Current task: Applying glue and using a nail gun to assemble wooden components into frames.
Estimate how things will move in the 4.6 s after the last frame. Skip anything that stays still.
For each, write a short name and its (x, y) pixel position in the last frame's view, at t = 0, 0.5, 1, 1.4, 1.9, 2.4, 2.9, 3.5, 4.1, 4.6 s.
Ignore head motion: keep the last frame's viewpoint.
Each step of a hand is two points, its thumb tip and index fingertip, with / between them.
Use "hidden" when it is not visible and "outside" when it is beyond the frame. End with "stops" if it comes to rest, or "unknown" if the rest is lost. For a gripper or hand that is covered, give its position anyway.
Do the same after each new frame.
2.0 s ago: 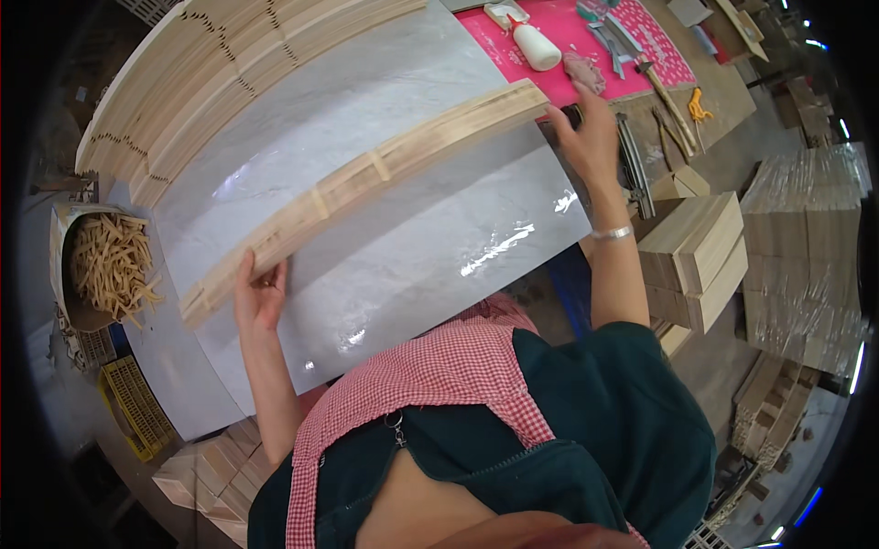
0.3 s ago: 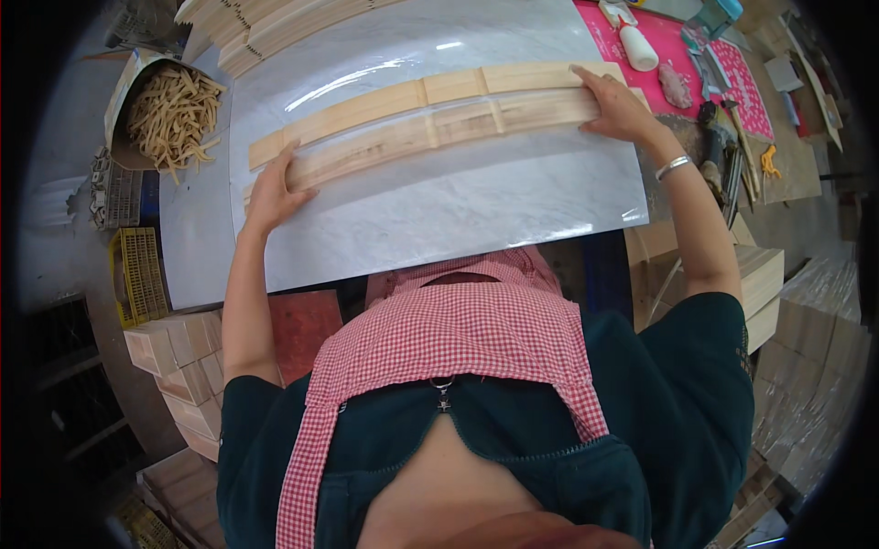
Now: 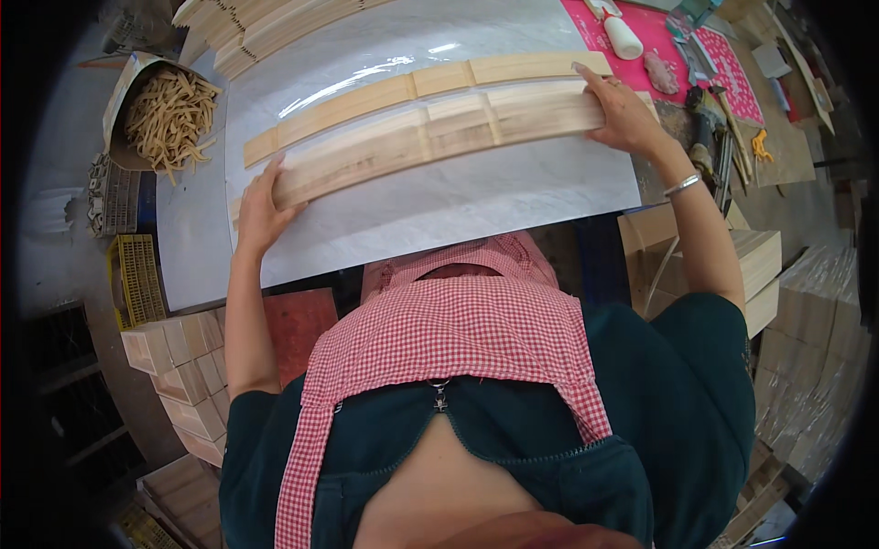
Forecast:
dark-streaked grooved wooden slat: (419, 145) (426, 158) (434, 171) (426, 172) (422, 181) (433, 200) (425, 200) (432, 198) (416, 222) (403, 222)
left hand: (299, 207)/(284, 154) (306, 220)/(284, 169) (306, 233)/(285, 196) (305, 244)/(289, 212) (301, 248)/(290, 212) (308, 259)/(293, 228) (277, 265)/(260, 237) (275, 256)/(274, 234) (286, 281)/(281, 258) (285, 264)/(281, 234)
right hand: (594, 129)/(576, 68) (589, 149)/(586, 79) (628, 145)/(646, 110) (664, 141)/(665, 149) (614, 139)/(598, 94) (632, 176)/(629, 134) (638, 174)/(646, 132) (636, 173)/(641, 133) (398, 240)/(369, 210) (392, 243)/(374, 211)

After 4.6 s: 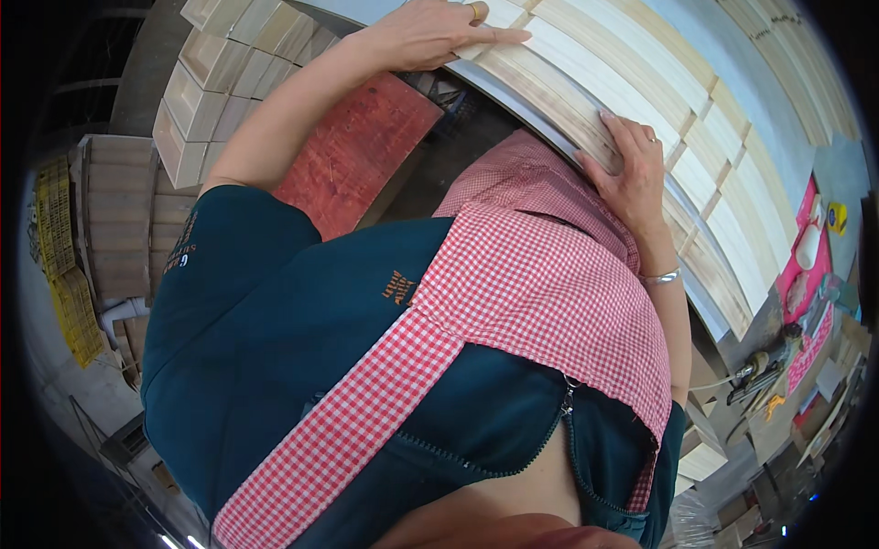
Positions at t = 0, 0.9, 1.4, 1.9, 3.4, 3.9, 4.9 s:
dark-streaked grooved wooden slat: (611, 151) (637, 152) (647, 148) (677, 146) (758, 211) (786, 226) outside
left hand: (462, 52)/(495, 29) (486, 52)/(471, 56) (506, 32)/(484, 23) (601, 120)/(635, 66) (356, 107)/(359, 104) (397, 77)/(411, 77) (573, 76)/(589, 61)
right hand: (583, 152)/(602, 115) (671, 194)/(692, 166) (666, 204)/(689, 168) (669, 183)/(703, 147) (747, 146)/(791, 130) (834, 175)/(816, 137) (824, 162)/(810, 153)

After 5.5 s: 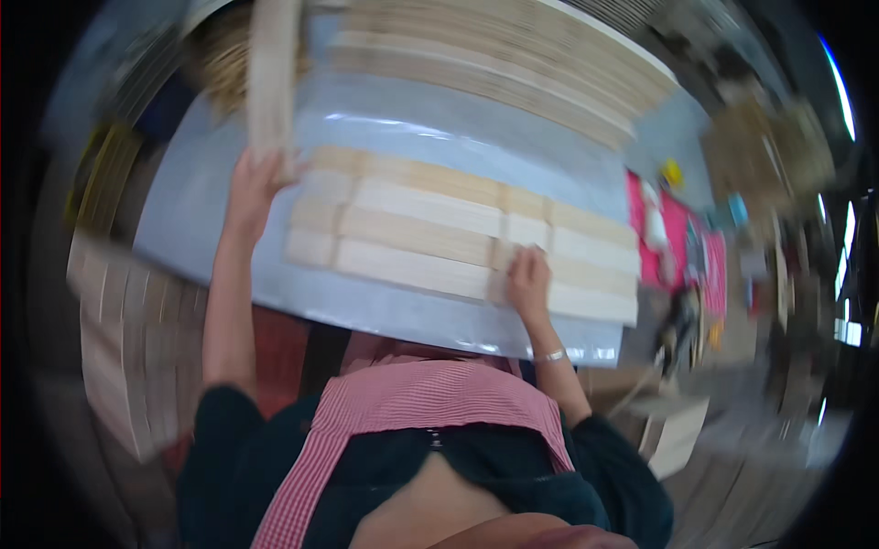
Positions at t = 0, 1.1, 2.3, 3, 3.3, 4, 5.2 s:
dark-streaked grooved wooden slat: (273, 69) (647, 149) (655, 143) (655, 143) hidden hidden hidden
pale grooved wooden slat with raised edge: hidden (568, 79) (552, 81) (511, 67) (507, 61) (511, 208) (474, 313)
left hand: (283, 155)/(288, 140) (510, 293)/(517, 274) (447, 256)/(452, 239) (460, 107)/(466, 111) (426, 51)/(435, 61) (359, 133)/(365, 132) (298, 286)/(279, 247)
right hand: (522, 254)/(518, 264) (657, 173)/(650, 178) (613, 135)/(620, 120) (620, 133)/(620, 126) (632, 122)/(632, 119) (629, 283)/(634, 269) (626, 333)/(633, 324)

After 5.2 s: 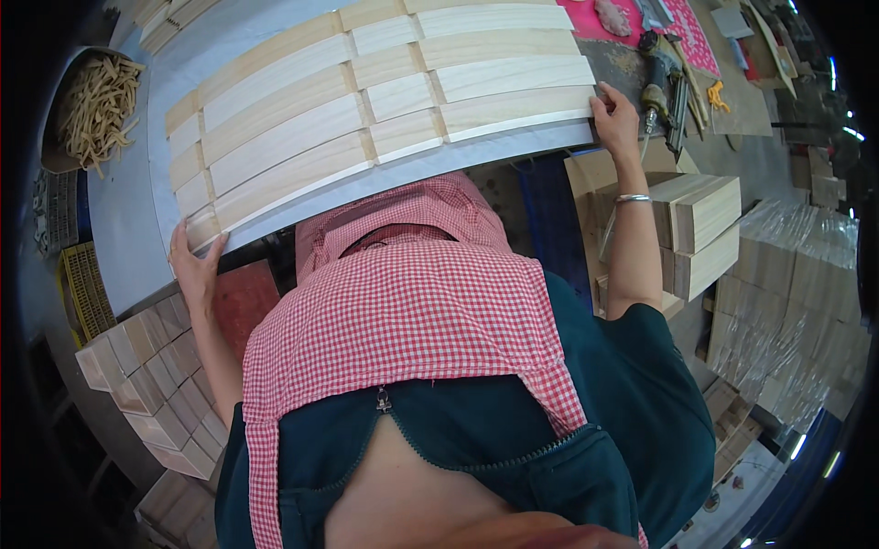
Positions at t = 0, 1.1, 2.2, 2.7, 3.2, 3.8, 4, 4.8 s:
left hand: (218, 237)/(187, 219) (218, 242)/(185, 221) (191, 160)/(174, 161) (197, 150)/(179, 157) (190, 148)/(173, 152) (188, 119)/(173, 123) (188, 119)/(171, 126) (192, 187)/(176, 195)
right hand: (592, 101)/(598, 89) (600, 108)/(599, 92) (570, 35)/(577, 35) (569, 30)/(579, 37) (570, 26)/(577, 31) (559, 9)/(566, 15) (557, 11)/(567, 17) (583, 73)/(589, 64)

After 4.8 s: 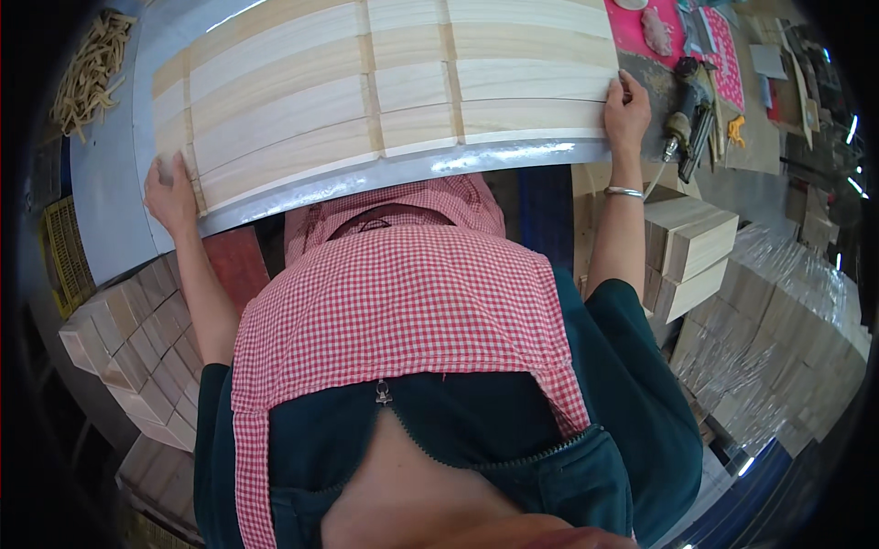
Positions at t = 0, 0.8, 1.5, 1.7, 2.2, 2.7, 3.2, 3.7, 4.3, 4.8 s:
white grooved wooden slat: (358, 19) (358, 19) (358, 19) (358, 19) (353, 2) outside stops
beige grooved wooden slat: (361, 55) (361, 55) (361, 55) (361, 55) (358, 52) outside outside stops
white grooved wooden slat: (368, 93) (368, 93) (368, 93) (368, 93) (363, 91) (355, 13) outside stops
pale grooved wooden slat with raised edge: (375, 135) (375, 135) (376, 135) (378, 142) (371, 135) (357, 49) (351, 39) stops
white glue bottle with red nozzle: (630, 3) (630, 3) (630, 3) (630, 3) (630, 3) (630, 3) outside outside outside outside
left hand: (179, 154)/(162, 160) (185, 194)/(168, 192) (231, 181)/(186, 165) (356, 192)/(325, 125) (349, 167)/(333, 99) (329, 80)/(325, 19) (326, 69)/(320, 11) unknown
right hand: (614, 84)/(622, 76) (620, 109)/(627, 107) (605, 98)/(628, 83) (478, 110)/(497, 68) (466, 100)/(484, 58) (450, 21)/outside outside outside/(658, 0) outside outside

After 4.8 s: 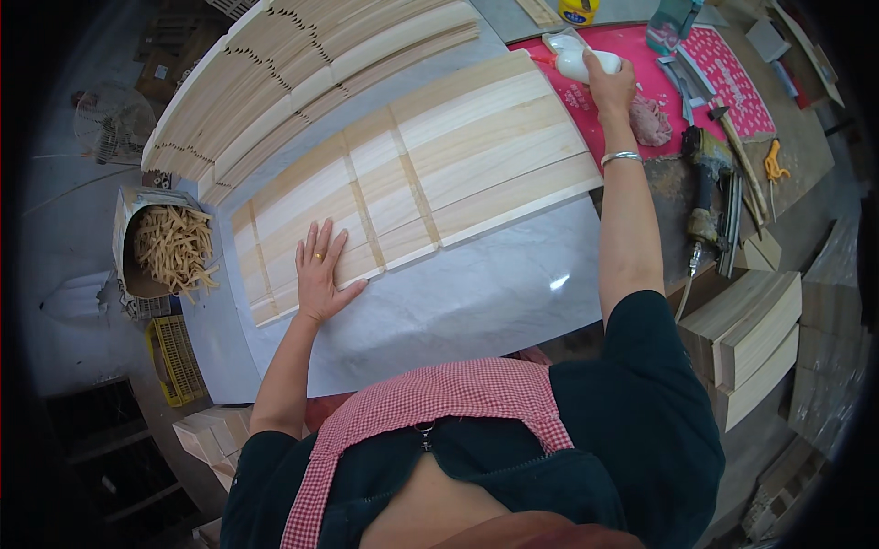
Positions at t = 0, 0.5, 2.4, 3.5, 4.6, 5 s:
white glue bottle with red nozzle: (585, 65) (612, 98) (595, 70) (663, 172) (459, 112) (510, 200)
right hand: (585, 53)/(610, 62) (617, 87)/(634, 95) (601, 58)/(619, 72) (675, 165)/(678, 173) (440, 110)/(479, 100) (489, 205)/(524, 189)

